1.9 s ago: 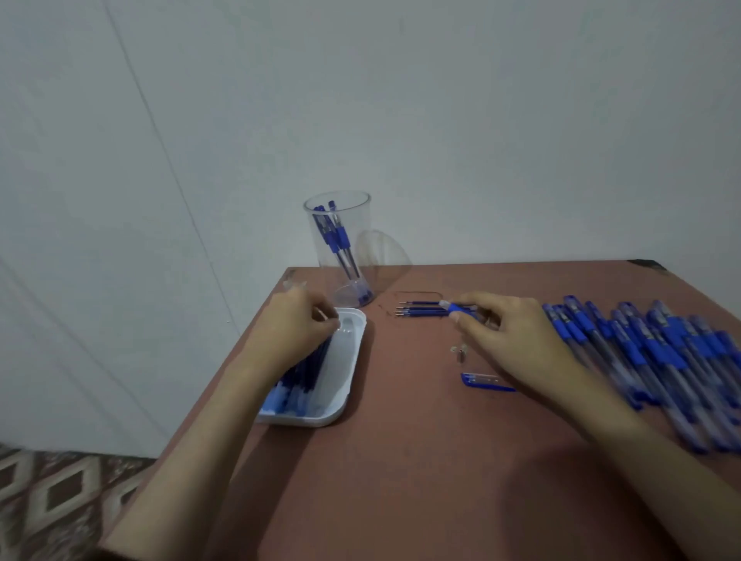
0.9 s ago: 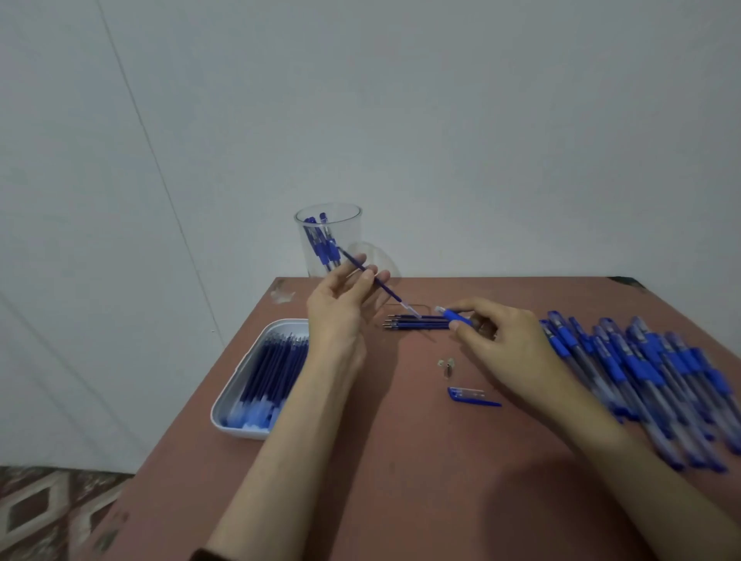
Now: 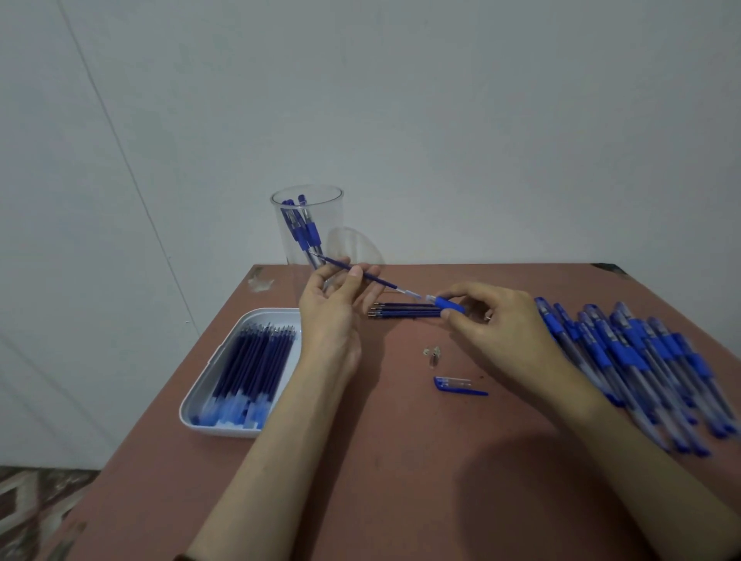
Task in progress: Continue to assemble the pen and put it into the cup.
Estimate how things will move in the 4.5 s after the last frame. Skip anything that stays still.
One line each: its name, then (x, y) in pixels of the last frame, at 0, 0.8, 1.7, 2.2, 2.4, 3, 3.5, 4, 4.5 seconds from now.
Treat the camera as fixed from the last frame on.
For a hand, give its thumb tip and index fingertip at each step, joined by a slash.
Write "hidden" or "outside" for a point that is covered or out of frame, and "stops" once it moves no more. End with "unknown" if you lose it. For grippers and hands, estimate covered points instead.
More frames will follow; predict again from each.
blue-grip clear pen: (455, 308) (454, 302) (456, 303) (447, 306) (441, 307) (462, 315) (440, 301) (469, 318) (475, 292)
blue ink refill: (373, 278) (419, 278) hidden hidden hidden hidden hidden hidden hidden
silver pen tip cone: (434, 361) (434, 361) (406, 282) (416, 291) (421, 295) (428, 272) (416, 281) (432, 274) (447, 281)
clear pen cap with blue clip: (459, 385) (459, 385) (459, 385) (459, 385) (459, 385) (459, 385) (459, 385) (459, 385) (419, 318)
left hand: (362, 268)/(354, 259) (424, 294)/(427, 276) (406, 286)/(412, 277) (421, 295)/(415, 270) (425, 286)/(411, 259) (419, 283)/(408, 252) (422, 284)/(399, 261) (440, 297)/(421, 273) (428, 326)/(428, 315)
right hand: (445, 313)/(434, 302) (440, 301)/(432, 291) (442, 304)/(436, 293) (439, 307)/(427, 300) (433, 305)/(420, 300) (442, 290)/(426, 290) (430, 301)/(429, 294) (445, 294)/(441, 295) (462, 294)/(460, 288)

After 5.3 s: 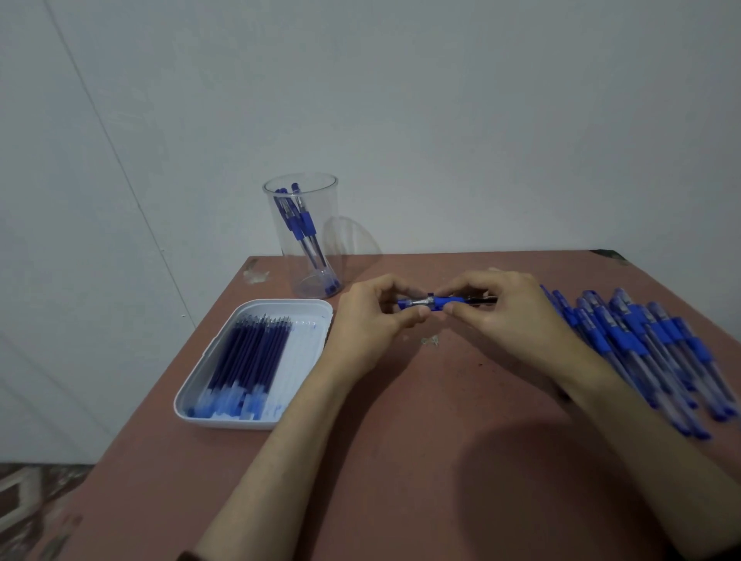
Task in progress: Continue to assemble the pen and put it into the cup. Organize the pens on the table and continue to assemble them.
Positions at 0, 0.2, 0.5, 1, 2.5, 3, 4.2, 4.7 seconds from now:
blue-grip clear pen: (465, 301) (465, 302) (458, 305) (456, 294) (304, 233) hidden hidden hidden
clear pen cap with blue clip: (415, 304) (415, 304) (417, 306) (417, 287) (285, 200) hidden hidden hidden
blue-grip clear pen: hidden hidden hidden hidden hidden (526, 335) (498, 293) (453, 299)
clear pen cap with blue clip: hidden hidden hidden hidden hidden (498, 301) (449, 252) (412, 294)
left hand: (428, 311)/(428, 297) (430, 313)/(428, 300) (433, 316)/(430, 305) (428, 286)/(419, 256) (331, 227)/(279, 191) (308, 228)/(285, 191) (389, 276)/(400, 263) (385, 277)/(394, 265)
right hand: (444, 305)/(432, 295) (443, 304)/(431, 298) (446, 305)/(434, 298) (442, 297)/(423, 285) (302, 191)/(292, 188) (356, 177)/(345, 171) (471, 275)/(473, 274) (425, 296)/(417, 289)

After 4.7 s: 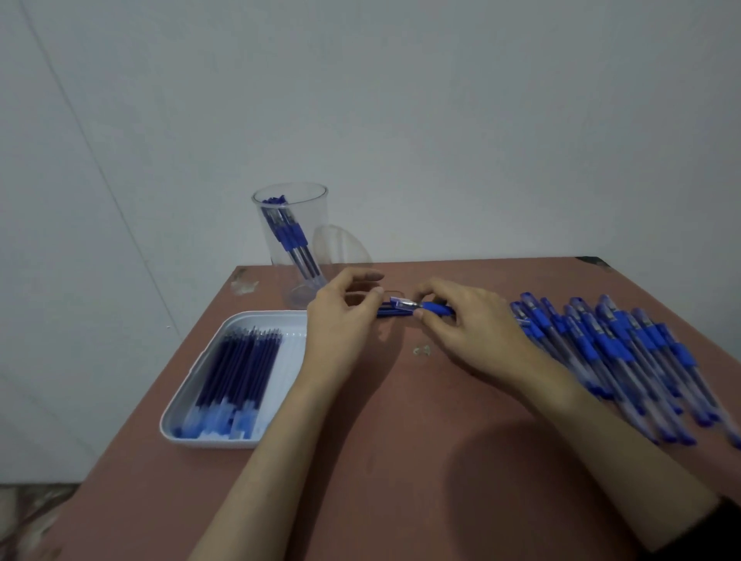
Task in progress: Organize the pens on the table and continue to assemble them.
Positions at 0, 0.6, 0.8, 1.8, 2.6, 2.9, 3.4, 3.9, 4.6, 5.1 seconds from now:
blue-grip clear pen: (445, 311) (466, 311) (481, 294) (438, 330) (427, 299) (446, 298) (455, 293) (454, 295) (454, 310) (482, 296)
clear pen cap with blue clip: (404, 305) (407, 309) (423, 343) (435, 384) stops
silver pen tip cone: (409, 304) (430, 304) (450, 275) (402, 284) (401, 283) (371, 273) (416, 355) stops
blue ink refill: hidden hidden hidden hidden hidden (412, 289) (429, 283) (427, 285) (415, 318) (413, 303)
left hand: (376, 289)/(386, 276) (400, 305)/(404, 297) (418, 331)/(415, 329) (408, 277)/(411, 285) (408, 288)/(405, 270) (384, 272)/(381, 270) (412, 363)/(424, 335) (413, 365)/(426, 338) (401, 317)/(408, 308) (369, 305)/(370, 298)
right hand: (416, 307)/(409, 300) (434, 313)/(431, 296) (465, 290)/(461, 276) (408, 298)/(396, 305) (409, 299)/(408, 292) (422, 300)/(425, 292) (433, 292)/(438, 287) (433, 296)/(436, 289) (431, 319)/(424, 310) (460, 302)/(450, 301)

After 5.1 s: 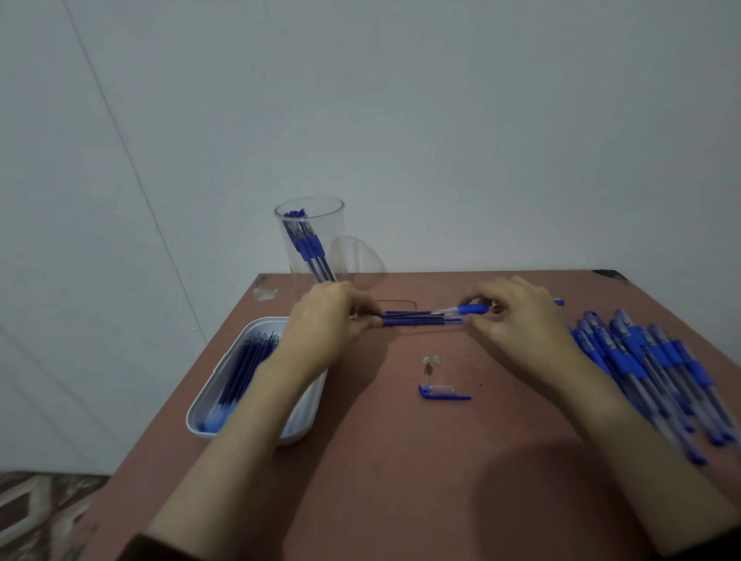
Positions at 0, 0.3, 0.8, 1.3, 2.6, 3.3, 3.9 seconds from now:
blue-grip clear pen: (489, 308) (504, 299) (496, 302) (440, 327) (461, 309) (457, 315) (478, 314)
blue ink refill: (417, 313) (410, 294) (429, 309) (408, 312) stops
blue ink refill: hidden hidden hidden hidden (369, 282) (375, 286) (475, 308)
left hand: (381, 314)/(383, 308) (378, 296)/(383, 293) (390, 305)/(395, 300) (346, 304)/(346, 306) (359, 273)/(359, 275) (376, 280)/(365, 274) (424, 309)/(430, 292)
right hand: (469, 313)/(460, 312) (487, 302)/(476, 297) (472, 304)/(467, 300) (420, 328)/(417, 322) (448, 309)/(442, 300) (439, 316)/(433, 306) (463, 281)/(452, 276)

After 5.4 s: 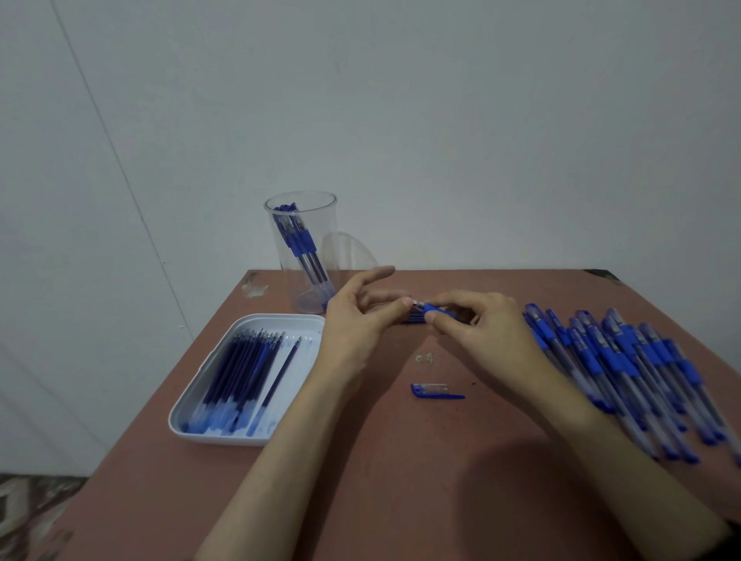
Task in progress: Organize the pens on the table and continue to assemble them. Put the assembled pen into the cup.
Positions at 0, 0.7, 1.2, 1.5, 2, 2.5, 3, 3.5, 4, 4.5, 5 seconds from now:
blue-grip clear pen: (445, 312) (448, 326) (452, 326) (450, 328) (481, 322) (476, 306) (458, 316) (457, 320) (436, 305) (314, 120) (304, 225)
clear pen cap with blue clip: (435, 392) (435, 392) (435, 392) (435, 392) (435, 394) (396, 315) (409, 318) (408, 320) (408, 295) (324, 64) (289, 184)
silver pen tip cone: (415, 303) (406, 288) (407, 284) (408, 286) (448, 272) (430, 303) (415, 316) (411, 319) hidden hidden hidden
left hand: (410, 301)/(398, 268) (420, 292)/(383, 247) (419, 288)/(391, 253) (415, 292)/(393, 258) (460, 384)/(449, 366) (405, 319)/(403, 308) (420, 328)/(422, 310) (420, 330)/(422, 313) (417, 301)/(407, 271) (340, 241)/(253, 182) (329, 246)/(268, 195)
right hand: (428, 313)/(419, 306) (418, 301)/(407, 308) (423, 298)/(412, 297) (422, 303)/(420, 311) (457, 286)/(454, 296) (451, 308)/(442, 302) (437, 320)/(428, 314) (433, 323)/(426, 317) (435, 308)/(419, 295) (315, 109)/(317, 99) (306, 206)/(298, 194)

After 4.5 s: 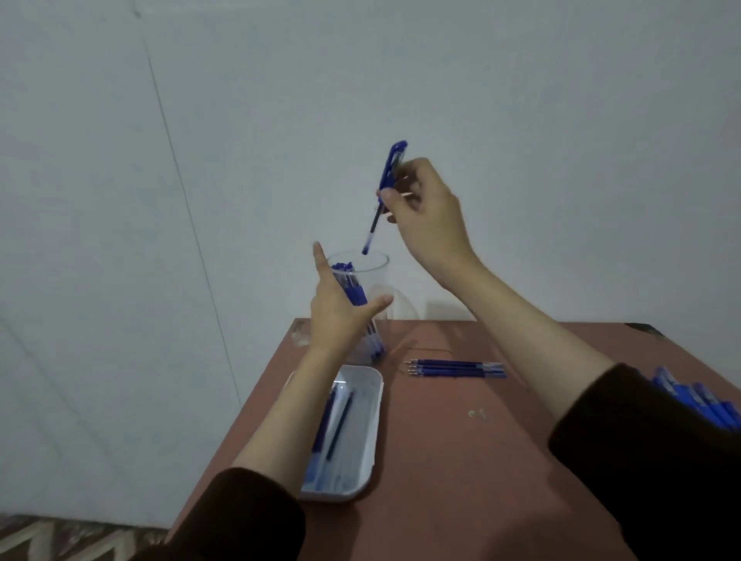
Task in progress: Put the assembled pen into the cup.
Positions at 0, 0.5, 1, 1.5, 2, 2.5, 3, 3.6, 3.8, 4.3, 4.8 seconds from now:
blue-grip clear pen: (383, 199) (358, 282) (359, 307) hidden hidden hidden hidden hidden hidden hidden hidden
clear pen cap with blue clip: (396, 156) (345, 245) (345, 275) hidden hidden hidden hidden hidden hidden hidden hidden
blue-grip clear pen: hidden hidden hidden hidden (602, 422) (597, 408) (500, 368) (508, 377) (510, 378) (519, 377) (536, 368)
clear pen cap with blue clip: hidden hidden hidden hidden (563, 381) (558, 366) (456, 358) (466, 367) (468, 367) (472, 368) (470, 377)
left hand: (394, 298)/(316, 244) (382, 302)/(327, 255) (383, 301)/(326, 254) (404, 304)/(356, 256) (491, 380)/(476, 322) (474, 373)/(459, 324) (447, 355)/(451, 341) (456, 360)/(458, 348) (458, 361)/(457, 348) (462, 359)/(465, 348) (457, 363)/(459, 359)
right hand: (385, 190)/(387, 182) (361, 265)/(353, 253) (363, 264)/(352, 276) (439, 299)/(422, 291) (577, 378)/(593, 384) (566, 375)/(594, 377) (467, 360)/(455, 354) (471, 365)/(459, 354) (472, 366)/(460, 360) (477, 366)/(472, 358) (518, 368)/(516, 355)

